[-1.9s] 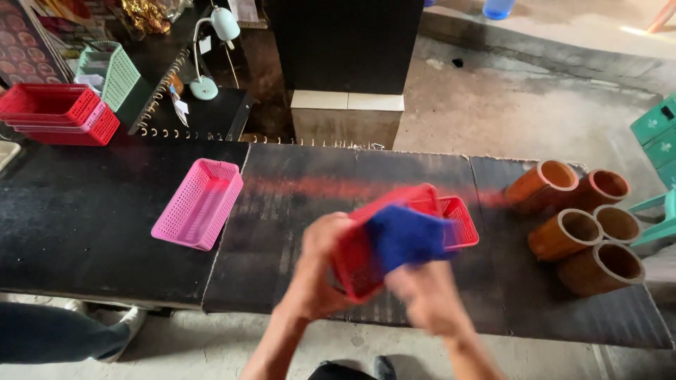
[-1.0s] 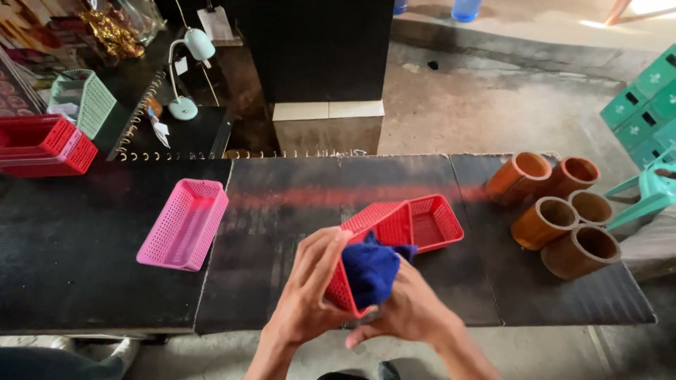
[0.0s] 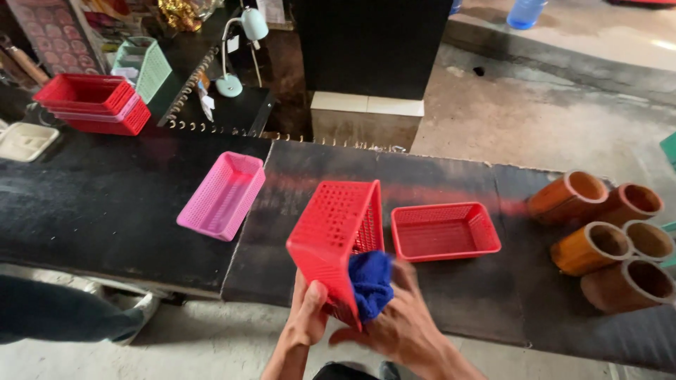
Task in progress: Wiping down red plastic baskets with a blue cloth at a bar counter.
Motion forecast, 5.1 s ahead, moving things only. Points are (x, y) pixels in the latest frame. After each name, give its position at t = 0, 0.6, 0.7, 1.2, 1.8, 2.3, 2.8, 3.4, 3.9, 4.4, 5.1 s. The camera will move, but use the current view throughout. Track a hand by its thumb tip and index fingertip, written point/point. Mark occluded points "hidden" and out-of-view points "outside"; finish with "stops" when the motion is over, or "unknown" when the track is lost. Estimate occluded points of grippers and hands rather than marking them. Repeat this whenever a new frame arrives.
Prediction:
red plastic basket: (338, 245) (339, 256) (354, 264) (367, 281) (370, 245) (402, 244) (363, 271) (358, 257) (360, 264) (363, 263) (372, 273)
blue cloth: (371, 283) (361, 306) (372, 316) (382, 277) (396, 267) (423, 313) (389, 298) (372, 282) (376, 284) (382, 270) (388, 292)
left hand: (313, 288)/(322, 247) (319, 303)/(328, 256) (331, 311)/(329, 232) (342, 335)/(330, 231) (344, 272)/(342, 213) (392, 353)/(370, 236) (379, 322)/(347, 242) (357, 304)/(336, 239) (371, 320)/(344, 240) (374, 317)/(343, 234) (375, 325)/(356, 245)
right hand: (340, 340)/(340, 290) (312, 362)/(322, 283) (320, 366)/(321, 295) (362, 318)/(356, 295) (370, 308)/(356, 287) (388, 317)/(393, 293) (379, 334)/(370, 299) (360, 343)/(373, 301) (365, 315)/(355, 271) (385, 285)/(384, 267) (364, 341)/(374, 316)

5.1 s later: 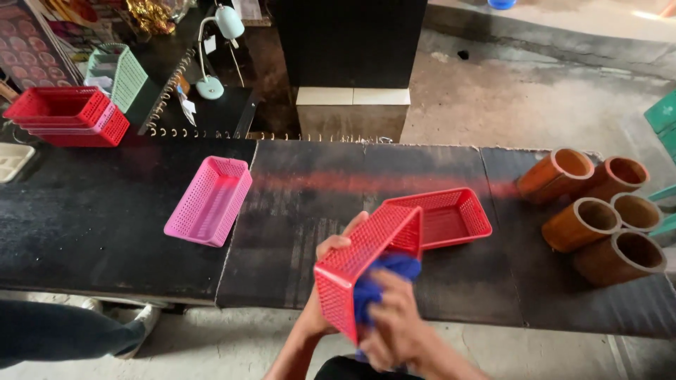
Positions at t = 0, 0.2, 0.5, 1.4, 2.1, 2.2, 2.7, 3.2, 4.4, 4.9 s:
red plastic basket: (364, 266) (361, 267) (333, 266) (321, 237) (343, 231) (344, 238) (330, 237) (336, 234) (331, 235) (332, 226)
blue cloth: (382, 283) (378, 289) (402, 259) (334, 290) (352, 271) (362, 255) (341, 279) (343, 257) (348, 296) (326, 298)
left hand: (370, 317)/(346, 239) (372, 324)/(341, 243) (341, 300)/(321, 223) (294, 271)/(335, 240) (306, 248)/(341, 241) (315, 255)/(345, 251) (293, 249)/(333, 243) (298, 251)/(335, 243) (292, 255)/(322, 240) (295, 241)/(321, 233)
right hand: (362, 334)/(370, 308) (367, 322)/(366, 300) (404, 275)/(400, 265) (326, 315)/(321, 293) (315, 323)/(315, 275) (331, 295)/(323, 280) (296, 353)/(299, 288) (296, 333)/(304, 266) (328, 338)/(342, 317) (319, 334)/(315, 288)

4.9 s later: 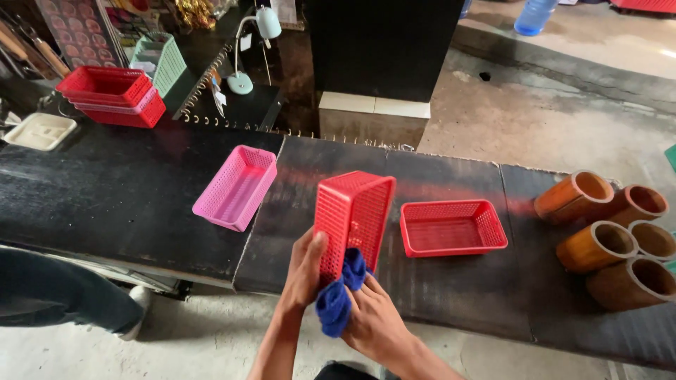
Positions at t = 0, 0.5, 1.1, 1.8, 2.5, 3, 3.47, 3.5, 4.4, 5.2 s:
red plastic basket: (352, 227) (360, 251) (352, 227) (368, 225) (362, 219) (361, 225) (363, 231) (360, 231) (345, 227) (359, 218)
blue cloth: (339, 296) (352, 315) (372, 285) (378, 264) (353, 275) (376, 241) (386, 241) (382, 244) (351, 280) (361, 268)
left hand: (315, 236)/(339, 233) (331, 248)/(350, 240) (345, 263)/(332, 219) (367, 273)/(330, 225) (346, 272)/(325, 232) (351, 264)/(328, 241) (347, 262)/(328, 238) (345, 261)/(327, 237) (370, 291)/(340, 232) (373, 253)/(344, 216)
right hand: (329, 330)/(330, 285) (337, 316)/(329, 301) (357, 302)/(356, 283) (363, 284)/(357, 248) (342, 297)/(334, 279) (360, 274)/(352, 242) (374, 248)/(369, 222) (368, 249)/(365, 227) (337, 308)/(344, 264) (370, 285)/(354, 253)

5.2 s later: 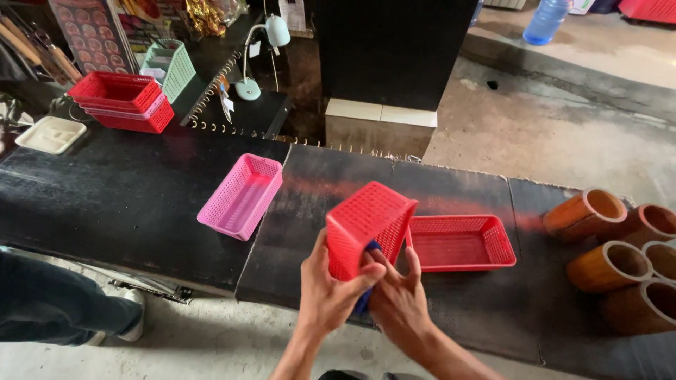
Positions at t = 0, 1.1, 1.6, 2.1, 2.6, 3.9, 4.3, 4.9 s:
red plastic basket: (368, 230) (363, 237) (358, 244) (354, 275) (354, 221) (365, 273) (341, 270) (337, 310)
blue cloth: (367, 280) (362, 282) (350, 291) (411, 266) (364, 272) (397, 258) (367, 271) (385, 296)
left hand: (381, 267)/(352, 228) (347, 275)/(329, 235) (333, 280)/(319, 238) (312, 259)/(327, 228) (329, 241)/(340, 218) (353, 302)/(343, 277) (324, 274)/(328, 274) (286, 291)/(296, 304)
right hand: (376, 297)/(360, 264) (353, 289)/(347, 260) (362, 304)/(340, 287) (404, 299)/(403, 245) (342, 313)/(364, 262) (397, 222)/(381, 197) (358, 292)/(365, 228) (379, 269)/(362, 257)

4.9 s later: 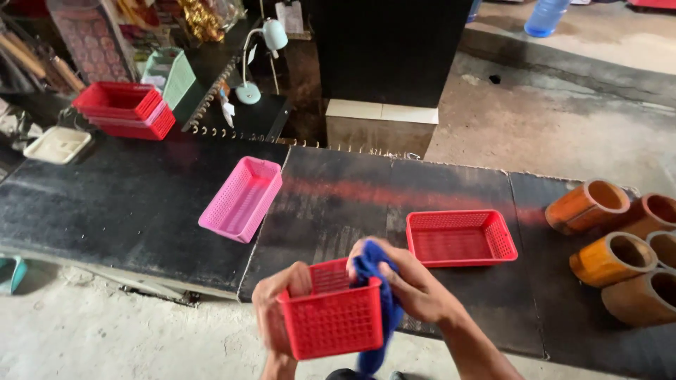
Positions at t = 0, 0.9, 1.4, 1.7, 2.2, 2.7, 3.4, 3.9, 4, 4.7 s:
red plastic basket: (333, 311) (308, 298) (300, 294) (344, 277) (334, 306) (325, 297) (327, 288) (316, 263) (315, 251) (367, 291)
blue cloth: (380, 296) (356, 278) (355, 276) (371, 271) (369, 296) (373, 299) (377, 285) (386, 278) (388, 274) (354, 239)
left hand: (279, 295)/(293, 307) (253, 283)/(291, 271) (255, 288)/(274, 270) (277, 261)/(282, 234) (279, 264)/(301, 291) (304, 260)/(307, 294) (317, 285)/(314, 256) (282, 266)/(302, 253) (278, 262)/(306, 247) (337, 272)/(349, 261)
right hand: (373, 269)/(356, 257) (341, 282)/(333, 236) (358, 272)/(350, 253) (381, 265)/(390, 261) (381, 288)/(383, 270) (328, 334)/(322, 301) (366, 277)/(356, 242) (381, 276)/(367, 266) (396, 264)/(385, 250) (345, 240)/(354, 196)

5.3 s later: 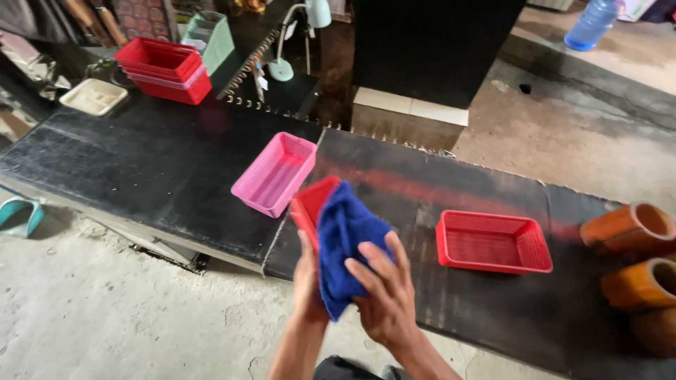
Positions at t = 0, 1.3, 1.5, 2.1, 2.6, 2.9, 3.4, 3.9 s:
red plastic basket: (317, 222) (291, 165) (282, 158) (272, 164) (242, 128) (189, 80) (143, 54) (126, 26)
blue cloth: (349, 245) (384, 230) (384, 230) (384, 230) (384, 230) (384, 230) hidden hidden
pink plastic basket: (275, 173) (275, 173) hidden hidden hidden (200, 112) (165, 90) (155, 63)
left hand: (300, 235)/(339, 224) (272, 196)/(258, 168) (235, 172)/(241, 159) (254, 182)/(239, 159) (238, 175)/(211, 126) (170, 107)/(150, 73) (86, 29)/(98, 27) (79, 19)/(93, 15)
right hand: (349, 289)/(348, 257) (287, 229)/(273, 213) (273, 224)/(272, 194) (297, 200)/(282, 170) (265, 139)/(273, 120) (222, 65)/(216, 53) (153, 21)/(157, 17) (140, 54)/(148, 16)

